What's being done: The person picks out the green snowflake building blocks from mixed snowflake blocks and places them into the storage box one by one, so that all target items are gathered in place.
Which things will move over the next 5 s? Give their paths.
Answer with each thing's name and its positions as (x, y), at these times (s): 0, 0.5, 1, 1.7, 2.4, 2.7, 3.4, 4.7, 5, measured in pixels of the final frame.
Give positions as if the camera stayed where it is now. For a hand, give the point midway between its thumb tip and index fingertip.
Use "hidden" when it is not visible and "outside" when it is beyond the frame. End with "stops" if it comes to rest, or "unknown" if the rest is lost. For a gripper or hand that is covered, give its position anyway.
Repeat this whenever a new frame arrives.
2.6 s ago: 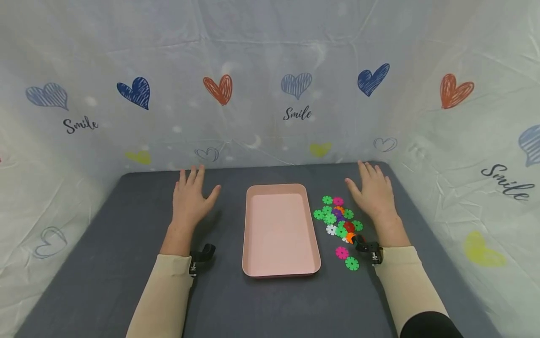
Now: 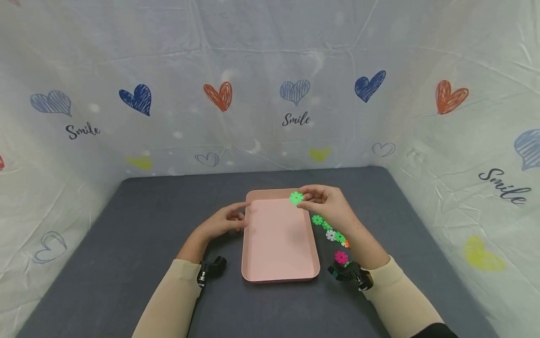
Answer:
green snowflake block: (296, 198) (268, 228) (255, 260) (253, 275) stops
green snowflake block: (317, 220) (317, 220) (317, 220) (317, 220) (317, 220) (317, 220) (317, 220) (304, 202) (284, 211)
right hand: (297, 199) (268, 229) (254, 261) (254, 277) (271, 232) (293, 209) (317, 202) (302, 204) (282, 214)

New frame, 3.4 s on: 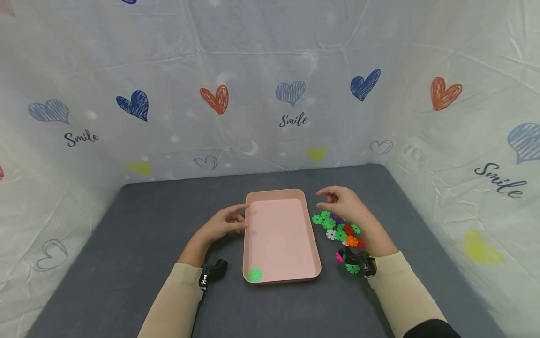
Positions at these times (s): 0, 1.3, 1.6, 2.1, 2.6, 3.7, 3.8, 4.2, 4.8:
green snowflake block: (317, 220) (303, 202) (283, 211) (260, 237) (254, 257) stops
right hand: (316, 202) (301, 204) (281, 214) (257, 240) (253, 258) (315, 209) (320, 216) (327, 225) (326, 219)

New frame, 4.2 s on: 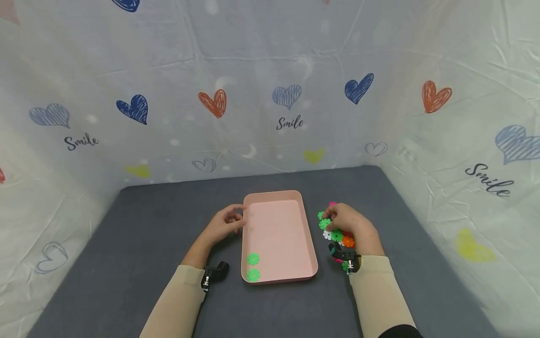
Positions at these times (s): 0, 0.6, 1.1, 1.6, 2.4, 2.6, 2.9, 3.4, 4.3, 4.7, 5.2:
green snowflake block: (326, 223) (325, 221) (313, 196) (275, 206) (254, 241) stops
right hand: (323, 225) (323, 220) (307, 194) (269, 205) (252, 241) (251, 243) (251, 244) (254, 227) (319, 199) (322, 211) (321, 212)

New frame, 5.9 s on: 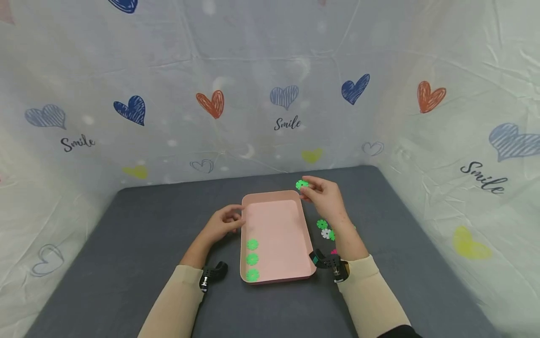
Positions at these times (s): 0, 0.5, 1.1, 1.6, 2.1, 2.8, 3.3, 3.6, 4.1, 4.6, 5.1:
green snowflake block: (301, 185) (271, 193) (252, 228) stops
green snowflake block: (321, 224) (321, 224) (321, 224) (321, 224) (321, 224) (320, 224) (320, 222) (310, 200) (268, 203) (255, 217) (251, 219)
right hand: (299, 183) (268, 193) (249, 230) (249, 228) (288, 208) (319, 226) (317, 219) (306, 198) (264, 204) (253, 217) (252, 209)

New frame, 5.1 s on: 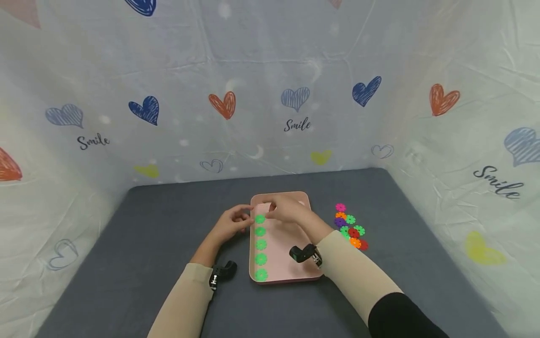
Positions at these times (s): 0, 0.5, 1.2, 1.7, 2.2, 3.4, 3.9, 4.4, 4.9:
green snowflake block: (350, 220) (352, 218) (354, 215) (328, 201) (287, 246) (280, 273) stops
green snowflake block: (344, 237) (344, 237) (344, 237) (344, 237) (344, 237) (344, 237) (344, 235) (330, 218) (284, 237)
right hand: (261, 209) (322, 209) (352, 214) (324, 201) (283, 247) (329, 223) (340, 237) (328, 216) (282, 235)

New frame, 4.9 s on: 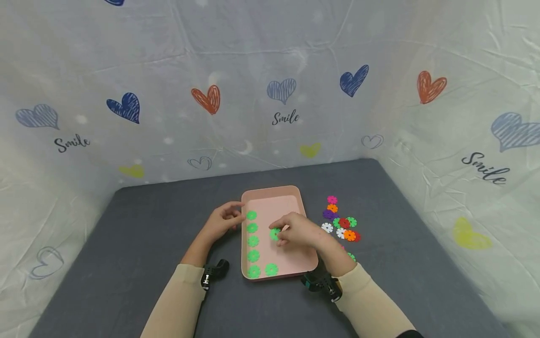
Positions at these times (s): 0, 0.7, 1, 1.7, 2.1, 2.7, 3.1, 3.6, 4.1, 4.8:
green snowflake block: (275, 234) (269, 252) stops
green snowflake block: (352, 223) (352, 223) (352, 223) (352, 222) (352, 222) (334, 199) (292, 209) (269, 236) (267, 240) (267, 240)
right hand: (272, 232) (263, 250) (281, 223) (347, 223) (351, 224) (333, 196) (292, 207) (268, 234) (296, 204) (337, 225)

